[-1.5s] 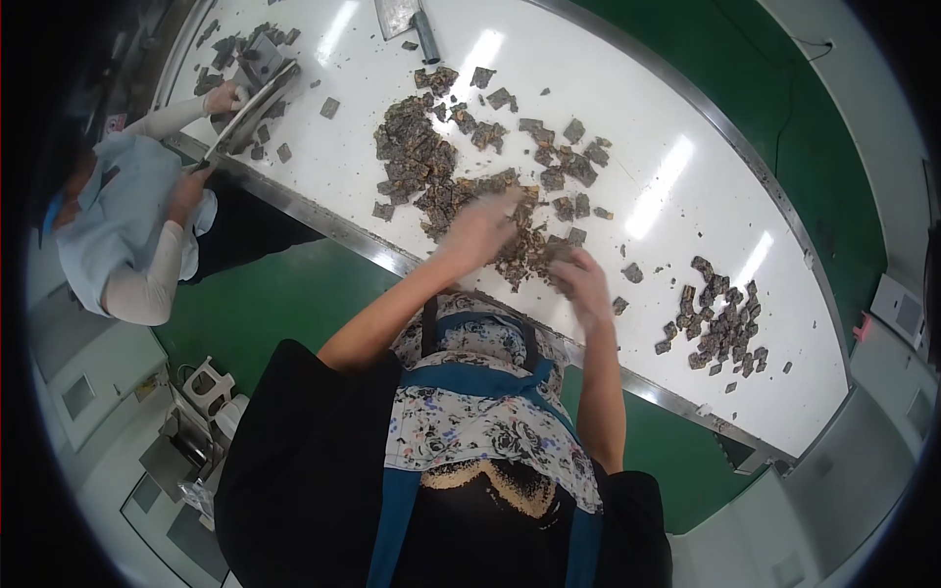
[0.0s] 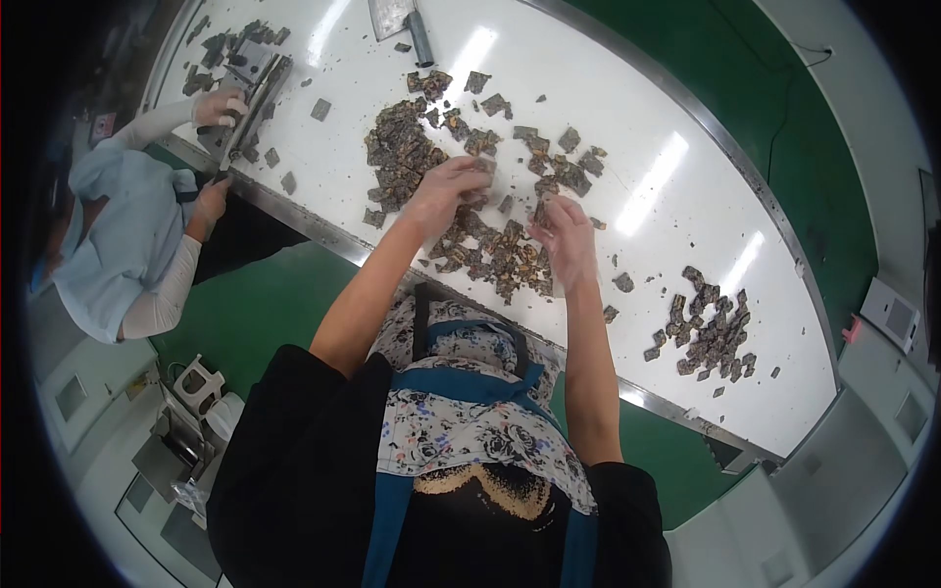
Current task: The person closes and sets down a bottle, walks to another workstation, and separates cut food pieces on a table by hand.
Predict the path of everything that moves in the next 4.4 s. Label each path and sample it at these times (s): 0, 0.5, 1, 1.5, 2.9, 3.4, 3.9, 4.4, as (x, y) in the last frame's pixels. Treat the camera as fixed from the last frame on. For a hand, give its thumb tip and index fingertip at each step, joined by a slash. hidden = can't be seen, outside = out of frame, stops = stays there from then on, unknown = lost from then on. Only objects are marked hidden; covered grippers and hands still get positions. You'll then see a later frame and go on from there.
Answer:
pile of dark cut food pieces: (448, 206) (448, 206) (448, 206) (448, 206) (448, 206) (448, 206) (427, 190) (414, 182)
handful of dark food squares: (544, 215) (508, 205) (499, 199) (519, 223) hidden hidden hidden hidden
dark cut food piece: hidden hidden hidden hidden hidden (446, 219) (476, 245) (467, 240)
left hand: (487, 181)/(485, 167) (455, 183)/(459, 180) (467, 209)/(461, 199) (502, 215)/(522, 223) (409, 195)/(408, 187) (440, 227)/(437, 216) (431, 186)/(425, 162) (447, 220)/(449, 214)
right hand: (551, 201)/(549, 198) (506, 211)/(519, 199) (497, 209)/(512, 195) (507, 224)/(515, 210) (585, 270)/(591, 252) (459, 206)/(454, 195) (477, 214)/(467, 214) (474, 221)/(467, 214)

